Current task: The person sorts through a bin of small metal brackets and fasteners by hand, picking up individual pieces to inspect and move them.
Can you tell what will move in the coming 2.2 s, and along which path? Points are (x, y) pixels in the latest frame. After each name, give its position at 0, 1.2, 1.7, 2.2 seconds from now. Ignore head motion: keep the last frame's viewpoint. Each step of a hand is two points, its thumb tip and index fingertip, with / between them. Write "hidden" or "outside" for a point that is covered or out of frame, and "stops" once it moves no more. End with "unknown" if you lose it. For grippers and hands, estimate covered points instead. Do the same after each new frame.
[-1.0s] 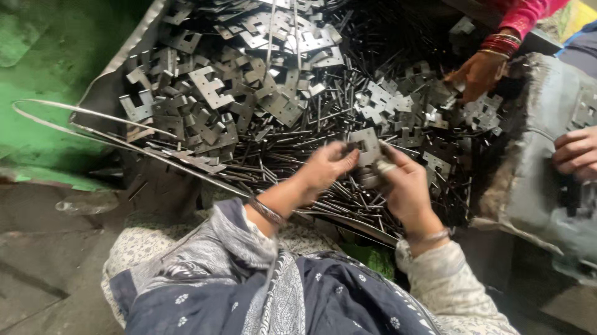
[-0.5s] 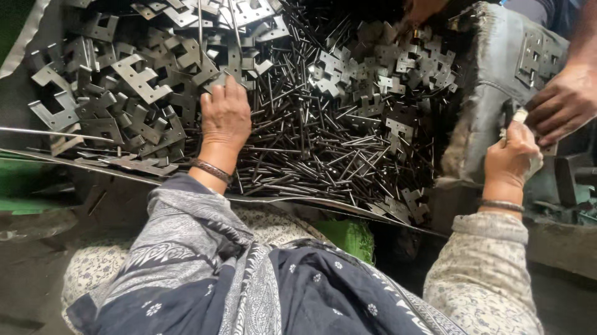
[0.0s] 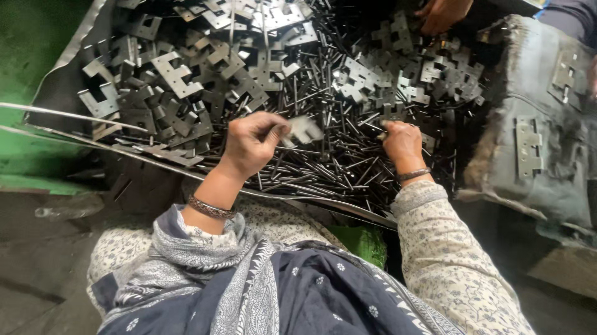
notched steel hinge plate: (303, 130) (303, 167) (393, 137) (535, 140)
notched steel hinge plate: hidden hidden (266, 82) (305, 125)
left hand: (285, 125)/(285, 119) (289, 143)/(311, 147) (280, 112)/(269, 97) (290, 108)/(293, 103)
right hand: (385, 135)/(384, 124) (319, 175)/(303, 148) (409, 147)/(407, 127) (532, 148)/(536, 133)

